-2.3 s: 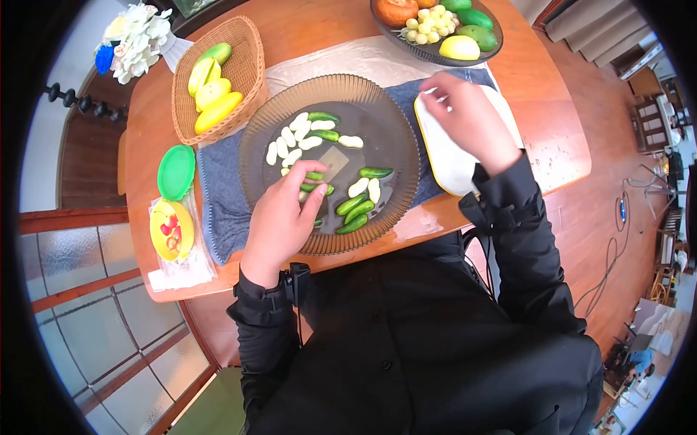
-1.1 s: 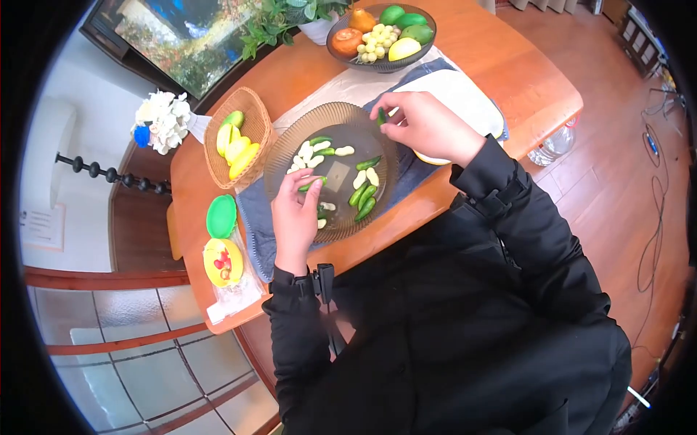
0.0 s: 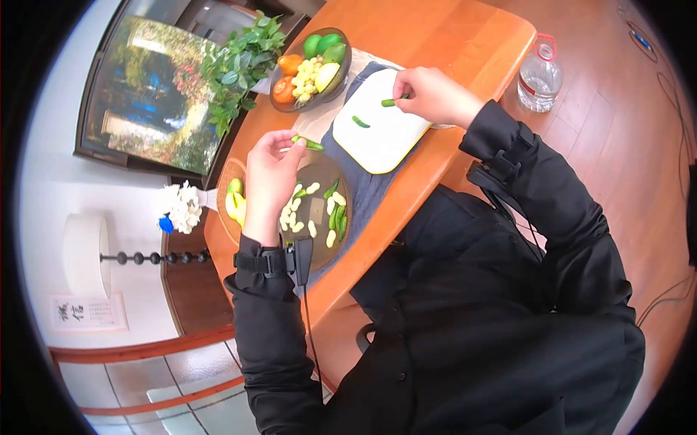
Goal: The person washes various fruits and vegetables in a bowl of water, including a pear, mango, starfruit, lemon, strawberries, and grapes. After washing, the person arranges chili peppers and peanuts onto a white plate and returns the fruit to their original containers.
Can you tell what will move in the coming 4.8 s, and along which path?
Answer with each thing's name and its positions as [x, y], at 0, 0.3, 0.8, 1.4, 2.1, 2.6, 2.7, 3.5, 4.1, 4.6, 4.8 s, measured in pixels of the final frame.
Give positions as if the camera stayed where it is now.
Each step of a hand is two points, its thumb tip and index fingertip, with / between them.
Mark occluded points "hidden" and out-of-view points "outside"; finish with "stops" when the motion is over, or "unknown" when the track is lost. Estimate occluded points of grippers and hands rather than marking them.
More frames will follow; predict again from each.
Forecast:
green chili pepper: [392, 102] [378, 107] hidden hidden hidden [368, 123] [368, 124] hidden hidden [366, 115] [366, 115]
green chili pepper: [308, 142] [343, 128] [356, 132] [359, 131] stops
left hand: [302, 142]/[296, 135] [335, 127]/[331, 122] [347, 129]/[344, 126] [349, 126]/[347, 126] [352, 123]/[350, 126] [353, 123]/[351, 122] [354, 122]/[352, 121] [357, 120]/[353, 120] [354, 118]/[351, 122] [328, 118]/[328, 125] [300, 146]/[297, 151]
right hand: [400, 102]/[399, 93] [386, 108]/[390, 105] [384, 118]/[385, 119] [365, 118]/[367, 117] [366, 115]/[366, 111] [365, 117]/[367, 111] [364, 117]/[365, 111] [365, 114]/[365, 109] [362, 116]/[366, 106] [372, 101]/[376, 99] [371, 110]/[374, 109]

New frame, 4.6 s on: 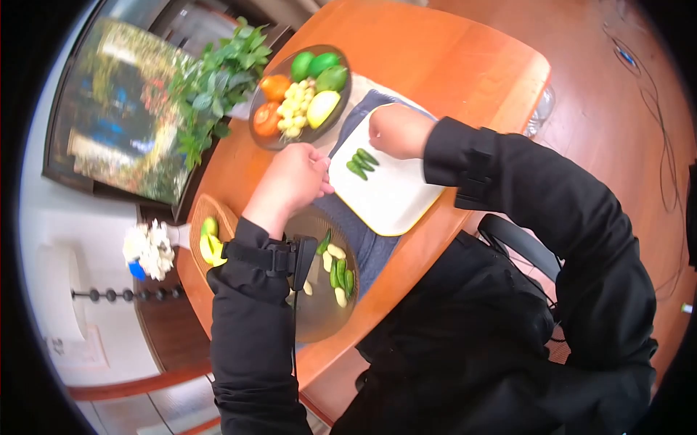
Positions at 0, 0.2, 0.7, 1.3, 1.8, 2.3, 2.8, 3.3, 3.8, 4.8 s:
green chili pepper: hidden hidden [336, 267] [316, 271] [310, 271] [305, 266] [306, 269] [305, 270] [314, 185] [370, 153]
left hand: [325, 162]/[324, 170] [294, 200]/[290, 204] [337, 275]/[326, 269] [330, 274]/[315, 270] [318, 292]/[308, 285] [306, 289]/[304, 286] [286, 302]/[281, 296] [291, 298]/[280, 291] stops
right hand: [374, 141]/[378, 138] [378, 156]/[380, 153] [361, 196]/[361, 196] [327, 269]/[318, 260] [322, 271]/[315, 263] [315, 269]/[310, 260] [316, 272]/[311, 263] [315, 272]/[307, 264] [327, 191]/[327, 180] [374, 147]/[382, 142]

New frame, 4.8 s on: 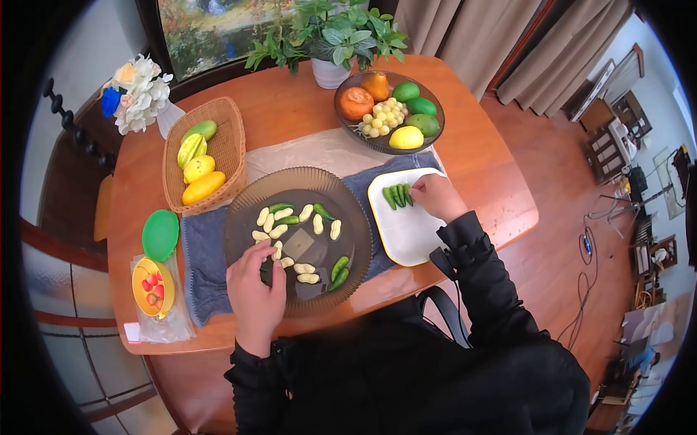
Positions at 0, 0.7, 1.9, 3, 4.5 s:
green chili pepper: hidden hidden [307, 270] [415, 188] [414, 193]
green chili pepper: hidden hidden hidden [286, 273] [330, 260]
left hand: [276, 265]/[272, 252] [278, 267]/[275, 252] [310, 277]/[301, 264] [275, 286]/[272, 267] [319, 269]/[319, 254]
right hand: [411, 192]/[415, 193] [413, 192]/[419, 188] [329, 267]/[332, 252] [422, 195]/[422, 188] [348, 270]/[344, 253]

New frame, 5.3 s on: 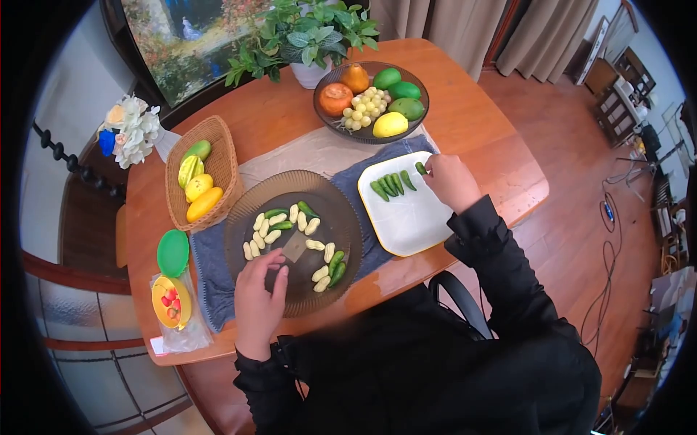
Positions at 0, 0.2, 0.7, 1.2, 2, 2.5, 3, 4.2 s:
green chili pepper: [421, 169] [419, 170] [409, 175] stops
green chili pepper: [338, 273] [338, 273] [338, 273] [338, 273] [336, 252] [335, 239] [422, 152] hidden
green chili pepper: [335, 262] [335, 262] [335, 262] [335, 262] [329, 246] [323, 237] [295, 258] [315, 251]
left hand: [285, 272]/[279, 253] [274, 271]/[272, 258] [281, 275]/[279, 262] [335, 279]/[338, 260] [340, 264]/[326, 256] [333, 257]/[324, 253] [302, 270]/[296, 271] [316, 265]/[303, 262]
right hand: [427, 176]/[430, 173] [424, 177]/[429, 175] [413, 182]/[422, 185] [407, 174]/[414, 180] [344, 258]/[347, 249] [337, 241]/[334, 239] [418, 160]/[419, 154] [358, 214]/[361, 215]

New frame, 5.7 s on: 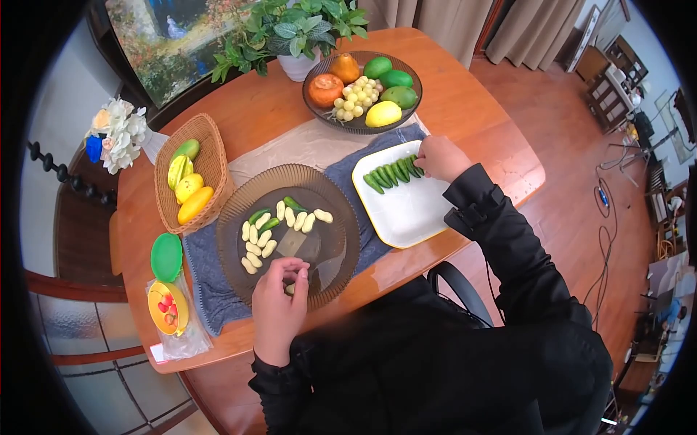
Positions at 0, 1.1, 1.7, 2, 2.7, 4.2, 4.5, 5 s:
green chili pepper: [294, 204] hidden [377, 129] [426, 150] [424, 163] hidden hidden [422, 163]
green chili pepper: [268, 224] [268, 224] [268, 224] [268, 224] [268, 224] [261, 224] [274, 231] [307, 226]
left hand: [304, 271]/[298, 265] [304, 270]/[300, 265] [305, 271]/[301, 267] [301, 271]/[300, 266] [304, 271]/[300, 266] [263, 245]/[258, 236] [277, 246]/[259, 232] [313, 255]/[291, 236]
right hand: [416, 166]/[424, 164] [294, 210]/[295, 201] [377, 143]/[380, 128] [425, 154]/[429, 149] [419, 161]/[429, 159] [390, 159]/[395, 159] [327, 207]/[329, 199] [312, 232]/[319, 217]

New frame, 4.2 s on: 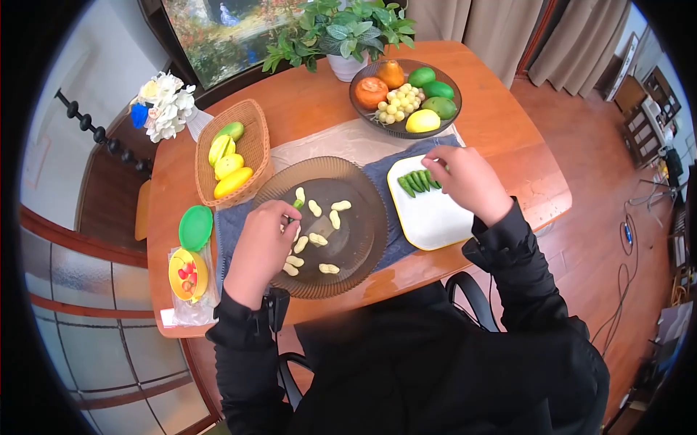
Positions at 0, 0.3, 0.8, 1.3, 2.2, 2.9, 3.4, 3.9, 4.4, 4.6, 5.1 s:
green chili pepper: [297, 206] [309, 213] [341, 211] [419, 209] [414, 206] [414, 206] [414, 206] [414, 206] [414, 206] [414, 206] hidden
green chili pepper: [284, 202] [284, 202] [284, 202] [284, 202] [274, 229] [330, 244] [427, 183] [426, 199] [415, 199] [415, 199] hidden
left hand: [296, 226]/[292, 218] [309, 228]/[295, 212] [342, 241]/[325, 220] [317, 265]/[311, 246] [290, 250]/[284, 241] [337, 256]/[323, 234] [304, 258]/[294, 233] [302, 260]/[293, 237] [303, 262]/[294, 238] [302, 263]/[295, 241] [306, 252]/[301, 244]
right hand: [425, 163]/[430, 164] [362, 197]/[365, 191] [345, 218]/[353, 206] [419, 203]/[428, 204] [425, 190]/[444, 206] [352, 254]/[341, 241] [423, 189]/[427, 183] [434, 207]/[440, 209] [422, 208]/[431, 209] [420, 204]/[432, 207] [395, 210]/[400, 203]

